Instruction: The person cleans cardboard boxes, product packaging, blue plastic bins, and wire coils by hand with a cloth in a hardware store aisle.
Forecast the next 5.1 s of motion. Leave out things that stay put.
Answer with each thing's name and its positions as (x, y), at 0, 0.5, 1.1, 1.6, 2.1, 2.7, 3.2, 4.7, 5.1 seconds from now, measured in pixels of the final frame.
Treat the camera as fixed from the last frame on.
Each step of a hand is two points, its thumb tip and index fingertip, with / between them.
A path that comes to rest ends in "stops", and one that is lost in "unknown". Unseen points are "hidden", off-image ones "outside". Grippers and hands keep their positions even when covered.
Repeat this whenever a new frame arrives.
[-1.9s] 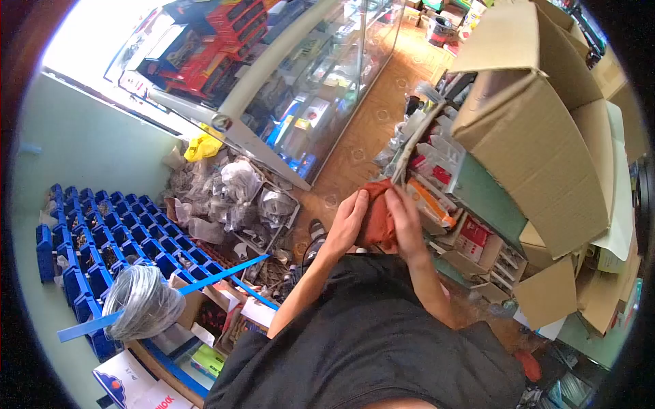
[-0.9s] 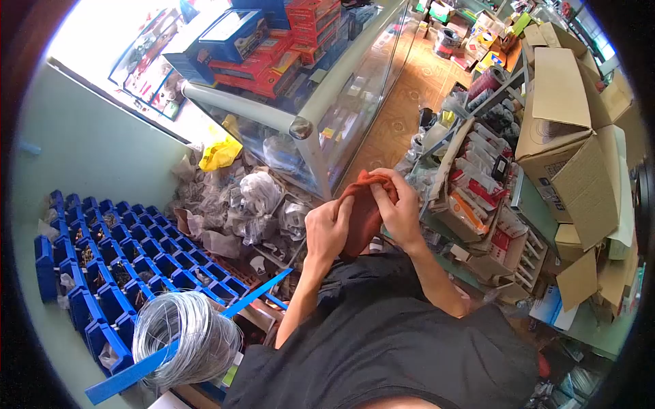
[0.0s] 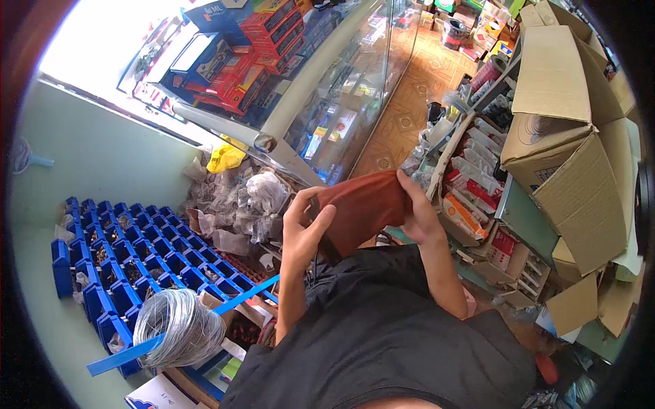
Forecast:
rust-red cloth: (360, 210) (361, 210) (353, 200) (432, 208) (440, 205) (315, 184) (300, 174) (332, 173) (351, 214)
small red and yellow box: (270, 16) (270, 16) (270, 16) (270, 16) outside (289, 93) (288, 180) (327, 214) (292, 203)
left hand: (332, 206)/(325, 193) (318, 198)/(330, 200) (310, 141)/(306, 132) (281, 28)/(263, 12) (304, 14)/outside (301, 184)/(318, 165) (283, 189)/(295, 167) (326, 205)/(298, 178) (270, 191)/(267, 168)
right hand: (400, 174)/(379, 177) (409, 180)/(379, 184) (337, 201)/(326, 186) (437, 221)/(427, 205) (443, 208)/(437, 188) (328, 195)/(322, 159) (305, 186)/(299, 157) (335, 199)/(328, 183) (364, 209)/(348, 198)

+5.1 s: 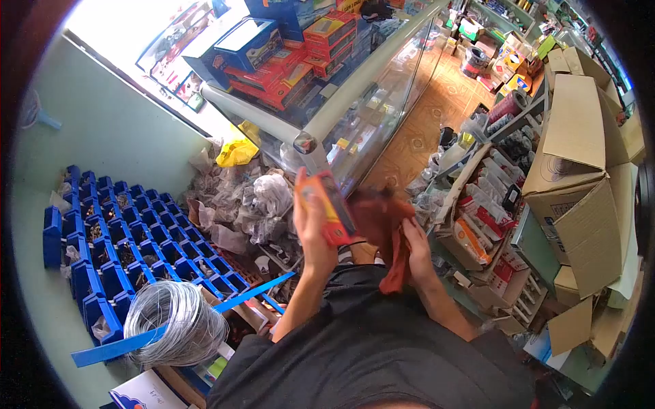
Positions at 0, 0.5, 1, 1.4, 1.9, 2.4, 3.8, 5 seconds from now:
rust-red cloth: (386, 227) (359, 211) (343, 216) (365, 187) (359, 204) (343, 241) (355, 231) (365, 250)
small red and yellow box: (331, 209) (334, 205) (315, 202) (385, 240) (335, 216) (303, 203) hidden (321, 195)
left hand: (316, 193)/(309, 169) (326, 197)/(327, 179) (296, 196)/(308, 171) (372, 254)/(370, 207) (320, 206)/(329, 195) (272, 197)/(293, 180) (362, 253)/(357, 237) (336, 197)/(322, 165)
right hand: (400, 223)/(384, 211) (353, 244)/(351, 220) (344, 251)/(339, 213) (392, 192)/(368, 191) (358, 223)/(348, 206) (352, 249)/(339, 247) (364, 261)/(364, 239) (383, 235)/(370, 224)

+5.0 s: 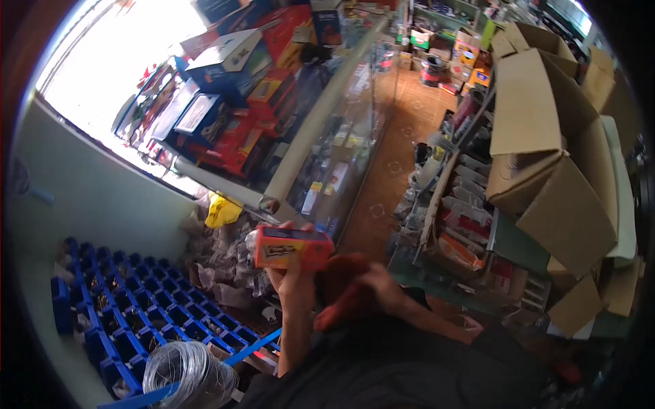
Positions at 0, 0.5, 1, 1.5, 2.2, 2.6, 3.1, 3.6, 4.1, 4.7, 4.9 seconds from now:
rust-red cloth: (345, 289) (333, 244) (423, 237) (424, 300) (431, 296) (328, 277) (298, 340) (340, 296) (365, 265) (326, 194) (315, 142)
small red and yellow box: (293, 248) (362, 236) (425, 222) (532, 271) (415, 269) (307, 309) (299, 389) outside outside outside outside
left hand: (297, 252)/(282, 225) (309, 247)/(309, 229) (402, 225)/(398, 205) (505, 278)/(531, 258) (413, 258)/(412, 250) (325, 307)/(304, 296) (292, 380)/(294, 370) (331, 408)/outside outside (332, 370)/(326, 365) (338, 374)/(332, 370)
right hand: (357, 272)/(345, 265) (331, 296)/(328, 259) (414, 264)/(407, 237) (439, 289)/(429, 292) (451, 278)/(434, 274) (335, 286)/(325, 280) (275, 331)/(287, 332) (314, 280)/(321, 283) (344, 250)/(351, 253) (295, 154)/(294, 136) (270, 111)/(295, 69)

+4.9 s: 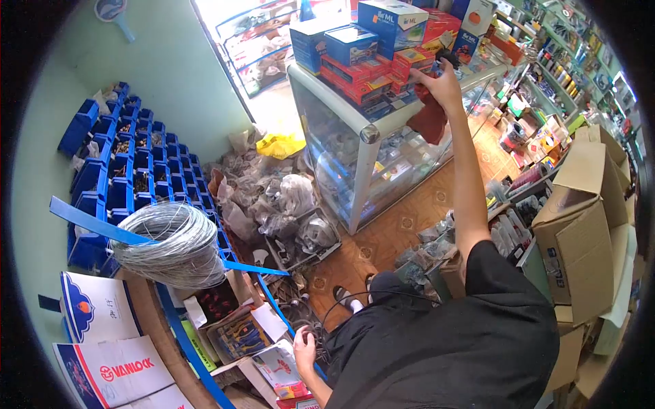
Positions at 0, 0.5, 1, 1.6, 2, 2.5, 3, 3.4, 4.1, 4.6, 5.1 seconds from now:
rust-red cloth: (428, 116) (428, 109) (373, 257) (333, 237) (328, 208) (327, 195) (319, 190) (336, 193) (340, 185) (324, 196) (321, 218)
small red and yellow box: (411, 59) (417, 61) (324, 257) (308, 247) (329, 256) (327, 247) (317, 240) (318, 232) (341, 233) (330, 239) (339, 258)
left hand: (310, 334)/(306, 328) (305, 316)/(302, 309) (296, 249)/(324, 231) (304, 251)/(314, 231) (311, 246)/(307, 231) (330, 244)/(322, 231) (331, 235)/(294, 234) (310, 220)/(299, 209) (333, 230)/(322, 215) (317, 230)/(327, 223) (362, 247)/(338, 237)
right hand: (413, 71)/(441, 58) (412, 69)/(435, 54) (354, 273)/(324, 225) (318, 237)/(318, 219) (314, 196)/(322, 195) (318, 180)/(326, 169) (323, 189)/(313, 186) (333, 196)/(323, 177) (340, 191)/(333, 168) (331, 202)/(326, 175) (326, 217)/(316, 217)

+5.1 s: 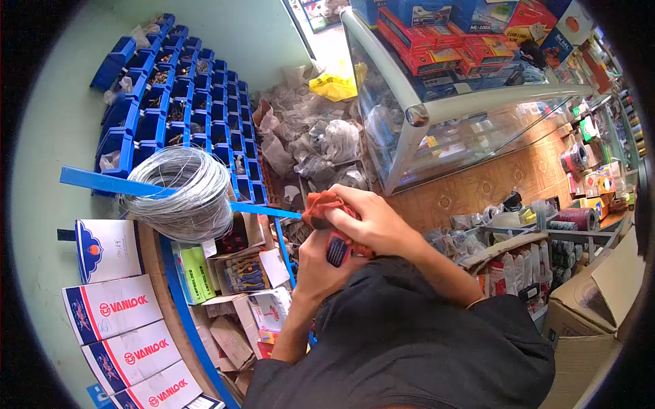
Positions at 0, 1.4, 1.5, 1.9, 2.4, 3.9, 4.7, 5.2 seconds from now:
rust-red cloth: (325, 208) (304, 206) (307, 244) (326, 226) (325, 199) (310, 183) (314, 184) (269, 233)
small red and yellow box: (339, 249) (290, 210) (284, 212) (295, 214) (313, 217) (301, 218) (290, 207) (253, 266)
left hand: (364, 249)/(343, 229) (286, 216)/(303, 195) (275, 218)/(283, 203) (302, 225)/(312, 204) (311, 224)/(313, 194) (278, 215)/(289, 196) (276, 217)/(287, 185) (236, 274)/(255, 235)
right hand: (329, 211)/(324, 203) (309, 226)/(300, 198) (311, 258)/(295, 236) (325, 201)/(324, 179) (336, 188)/(330, 161) (329, 196)/(311, 182) (316, 215)/(322, 174) (295, 255)/(279, 219)

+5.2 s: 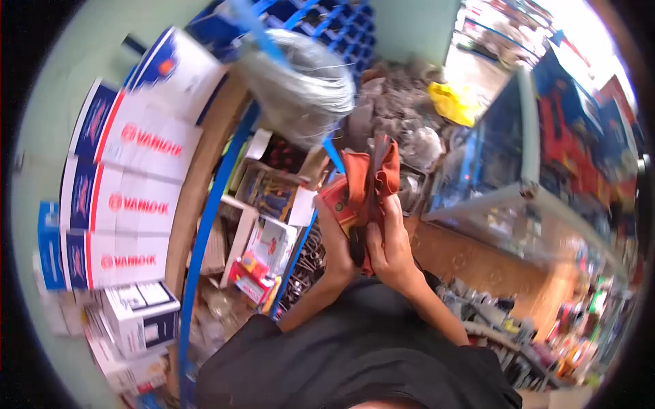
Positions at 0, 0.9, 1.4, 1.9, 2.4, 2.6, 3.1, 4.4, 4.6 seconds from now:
rust-red cloth: (372, 184) (317, 249) (399, 212) (444, 254) hidden hidden hidden hidden hidden
small red and yellow box: (339, 202) (272, 242) (259, 244) (256, 248) (256, 254) (258, 255) (262, 252) stops
left hand: (321, 197)/(358, 176) (246, 237)/(263, 230) (263, 238)/(244, 244) (261, 241)/(245, 242) (263, 266)/(241, 247) (268, 276)/(240, 246) (271, 267)/(243, 242) (264, 260)/(244, 257) (272, 265)/(243, 255)
right hand: (377, 220)/(393, 180) (315, 245)/(327, 244) (401, 203)/(406, 210) (445, 237)/(443, 248) (451, 278)/(449, 284) (448, 272)/(446, 281) (450, 268)/(449, 278) (442, 274)/(446, 279) (444, 271)/(444, 279)

